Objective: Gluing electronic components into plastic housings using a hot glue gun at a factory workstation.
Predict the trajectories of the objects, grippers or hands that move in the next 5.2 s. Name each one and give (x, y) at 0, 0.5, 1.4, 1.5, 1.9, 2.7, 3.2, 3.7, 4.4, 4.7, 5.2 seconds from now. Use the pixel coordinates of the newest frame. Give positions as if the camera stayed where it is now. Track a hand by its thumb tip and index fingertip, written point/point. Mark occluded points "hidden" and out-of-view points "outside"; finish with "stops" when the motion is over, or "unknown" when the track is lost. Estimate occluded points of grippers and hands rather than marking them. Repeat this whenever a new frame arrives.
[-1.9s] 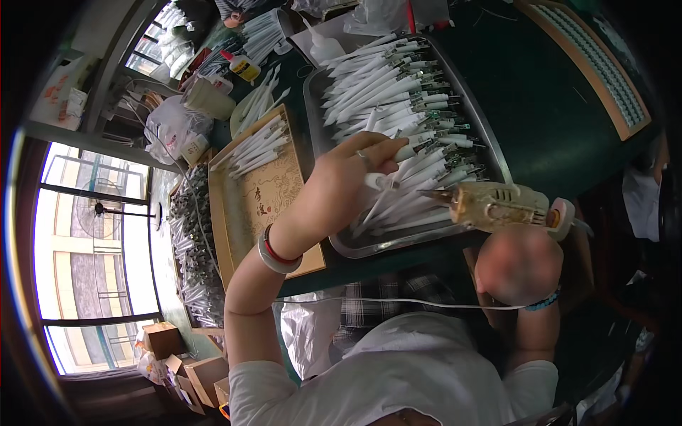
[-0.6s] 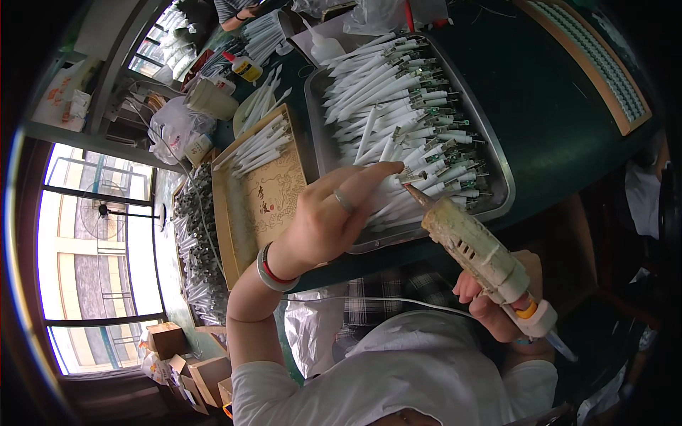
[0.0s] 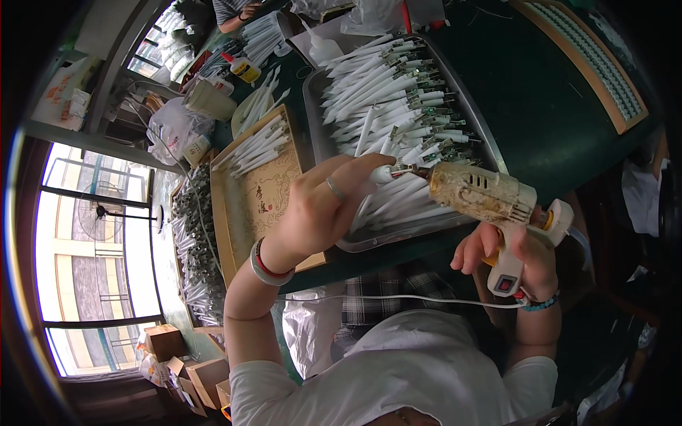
hot glue gun: (492, 200) (490, 204) (518, 232) (511, 232) (518, 246) (482, 111) (513, 146) (512, 189) (513, 210) (502, 214) (471, 229)
large bunch of white pen housings: (257, 148) (257, 148) (257, 148) (257, 148) (257, 148) (257, 148) (257, 148) (268, 147) (244, 141) (234, 176) (232, 175)
left hand: (365, 187)/(385, 158) (355, 187)/(386, 156) (406, 194)/(374, 126) (414, 200)/(398, 122) (415, 201)/(402, 123) (409, 204)/(402, 144) (384, 197)/(392, 140) (262, 162)/(259, 133) (260, 162)/(257, 157) (253, 168)/(248, 162) (255, 165)/(254, 161)
right hand: (532, 234)/(487, 249) (513, 245)/(485, 250) (536, 255)/(507, 264) (529, 258)/(501, 265) (534, 269)/(507, 273) (485, 113)/(465, 109) (527, 156)/(506, 170) (527, 222)/(504, 221) (525, 241)/(501, 241) (514, 245)/(491, 242) (478, 273)/(463, 262)

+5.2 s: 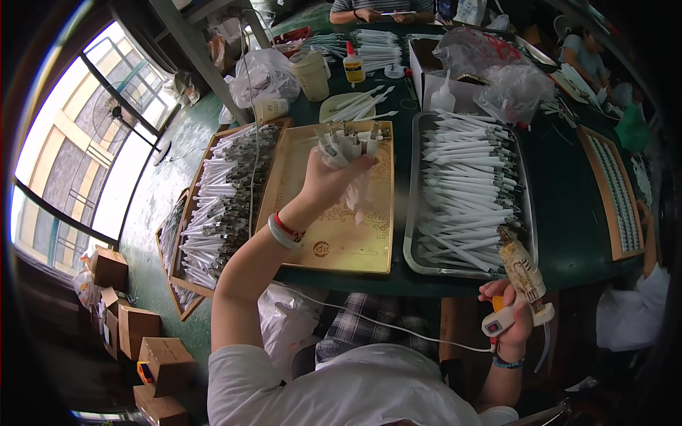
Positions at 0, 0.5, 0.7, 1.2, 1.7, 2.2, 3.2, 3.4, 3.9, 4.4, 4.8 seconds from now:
hot glue gun: (522, 279) (510, 282) (512, 283) (506, 293) (528, 272) (538, 264) (536, 276) (538, 277) (522, 295) (542, 267) (550, 270)
large bunch of white pen housings: (344, 155) (399, 203) (398, 213) (402, 237) (407, 228) (437, 218) (464, 199) (463, 205) (457, 221) (453, 221) (471, 197)
left hand: (370, 159)/(368, 156) (422, 226)/(433, 209) (424, 227)/(436, 220) (426, 240)/(445, 224) (436, 231)/(449, 224) (455, 228)/(468, 216) (485, 219)/(482, 211) (481, 223)/(479, 214) (474, 224)/(484, 210) (462, 223)/(482, 206) (476, 203)/(484, 190)
right hand: (523, 307)/(505, 302) (518, 323)/(489, 315) (523, 325)/(492, 317) (497, 333)/(491, 326) (547, 284)/(512, 301) (559, 285)/(525, 298) (537, 315)/(519, 301) (539, 316)/(520, 305) (496, 325)/(505, 309) (558, 287)/(529, 284) (560, 299)/(535, 284)

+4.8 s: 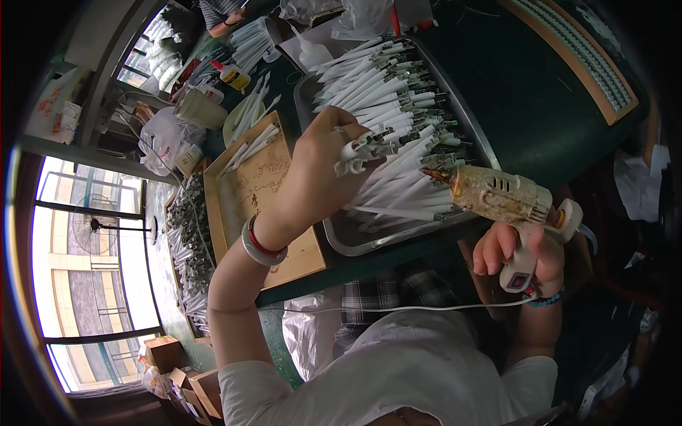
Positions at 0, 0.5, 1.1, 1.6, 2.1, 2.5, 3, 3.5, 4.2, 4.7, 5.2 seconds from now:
hot glue gun: (508, 199) (480, 205) (454, 223) (471, 191) (499, 185) (500, 189) (464, 201) (473, 181) (497, 182) (473, 202) (462, 218)
large bunch of white pen housings: (362, 152) (326, 147) (327, 174) (324, 194) (348, 158) (360, 117) (336, 150) (335, 177) (355, 140) (332, 137) (331, 167)
left hand: (371, 156)/(370, 137) (354, 163)/(351, 152) (362, 188)/(341, 166) (343, 192)/(347, 167) (369, 173)/(347, 151) (373, 139)/(364, 128) (374, 167)/(364, 142) (359, 178)/(358, 148) (377, 154)/(368, 135) (367, 155)/(352, 134) (359, 160)/(354, 141)
right hand: (538, 238)/(494, 224) (497, 253)/(475, 252) (460, 283)/(452, 258) (503, 213)/(468, 213) (543, 194)/(506, 242) (521, 226)/(493, 240) (471, 254)/(456, 244) (515, 186)/(481, 234) (543, 205)/(504, 241) (484, 254)/(464, 248) (431, 272)/(438, 244)

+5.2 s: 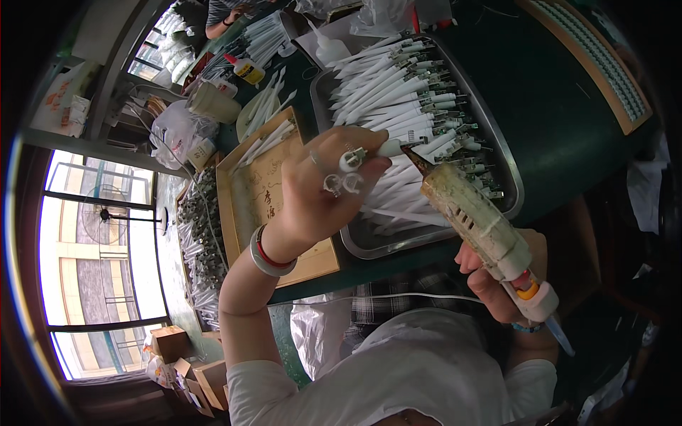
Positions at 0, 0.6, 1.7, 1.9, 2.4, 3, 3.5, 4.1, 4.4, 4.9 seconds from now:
hot glue gun: (484, 228) (492, 180) (487, 204) (485, 204) (490, 211) (504, 179) (512, 191) (484, 230) (494, 204) (496, 201)
large bunch of white pen housings: (351, 168) (340, 156) (360, 156) (357, 159) (360, 169) (357, 186) (370, 135) (363, 181) (354, 191) (349, 175)
left hand: (381, 163)/(376, 143) (372, 157)/(370, 140) (380, 164)/(384, 147) (379, 171)/(380, 151) (375, 174)/(387, 147) (370, 178)/(388, 157) (385, 146)/(381, 125) (380, 179)/(392, 144) (370, 179)/(385, 150) (379, 161)/(390, 134)
right hand: (450, 281)/(458, 253) (518, 194)/(493, 221) (492, 262)/(476, 252) (492, 263)/(475, 253) (496, 272)/(476, 261) (527, 202)/(502, 229) (530, 236)/(503, 242) (465, 284)/(469, 272) (520, 235)/(483, 243) (541, 213)/(508, 249)

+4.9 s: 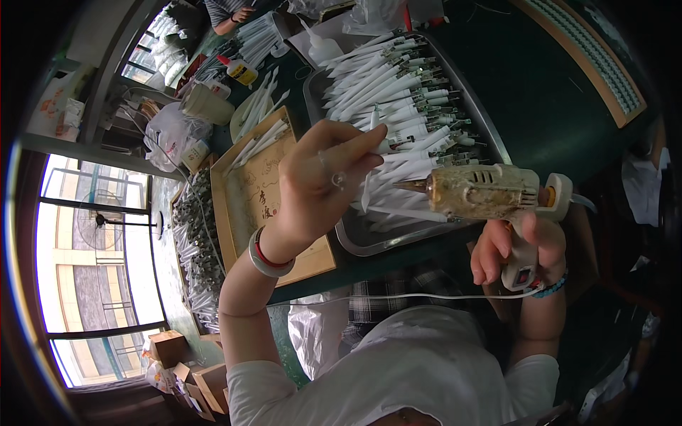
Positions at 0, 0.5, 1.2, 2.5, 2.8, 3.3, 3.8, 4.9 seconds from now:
hot glue gun: (493, 194) (496, 201) (485, 202) (525, 202) (536, 215) (529, 223) (501, 220) (474, 237)
large bunch of white pen housings: (346, 170) (368, 149) (365, 174) (353, 137) hidden hidden hidden hidden
small bunch of white pen housings: (259, 144) (259, 144) (259, 144) (259, 144) (259, 144) (259, 144) (271, 139) (244, 153)
left hand: (375, 157)/(387, 129) (369, 164)/(380, 142) (361, 183)/(367, 143) (379, 155)/(375, 134) (385, 127)/(381, 103) (324, 108)/(325, 86) (269, 157)/(260, 140) (253, 146)/(256, 138)
right hand: (539, 204)/(506, 242) (504, 262)/(486, 253) (509, 237)/(479, 248) (541, 235)/(513, 244) (548, 246)/(520, 253) (542, 255)/(517, 255) (511, 253)/(490, 255) (481, 271)/(470, 270)

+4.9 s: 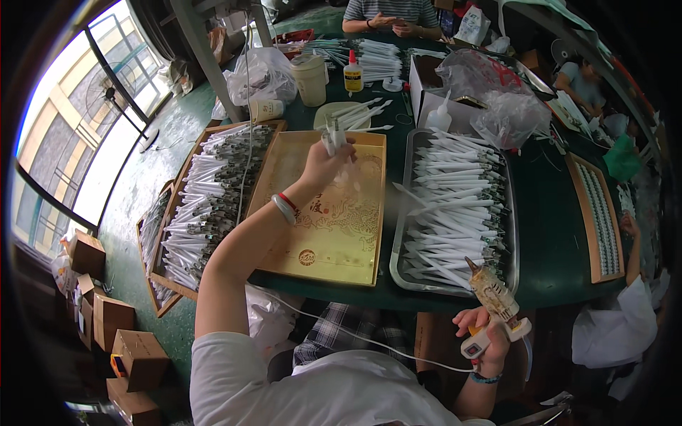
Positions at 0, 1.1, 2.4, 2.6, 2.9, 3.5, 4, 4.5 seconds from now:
hot glue gun: (496, 302) (506, 306) (517, 284) (524, 282) (521, 294) (523, 289) (536, 293) (526, 295)
small bunch of white pen housings: (336, 147) (412, 226) (413, 261) (414, 235) (424, 230) (440, 252) (467, 222) (463, 216)
left hand: (350, 147)/(354, 143) (437, 245)/(447, 236) (444, 245)/(459, 238) (448, 236)/(462, 230) (452, 233)/(464, 226) (460, 236)/(475, 228) (465, 225)/(479, 212) (464, 231)/(466, 227)
right hand: (496, 323)/(479, 326) (514, 347)/(486, 328) (547, 293)/(509, 287) (545, 300)/(508, 294) (548, 308)/(509, 320) (546, 307)/(509, 319) (558, 314)/(522, 328) (535, 326)/(509, 320)

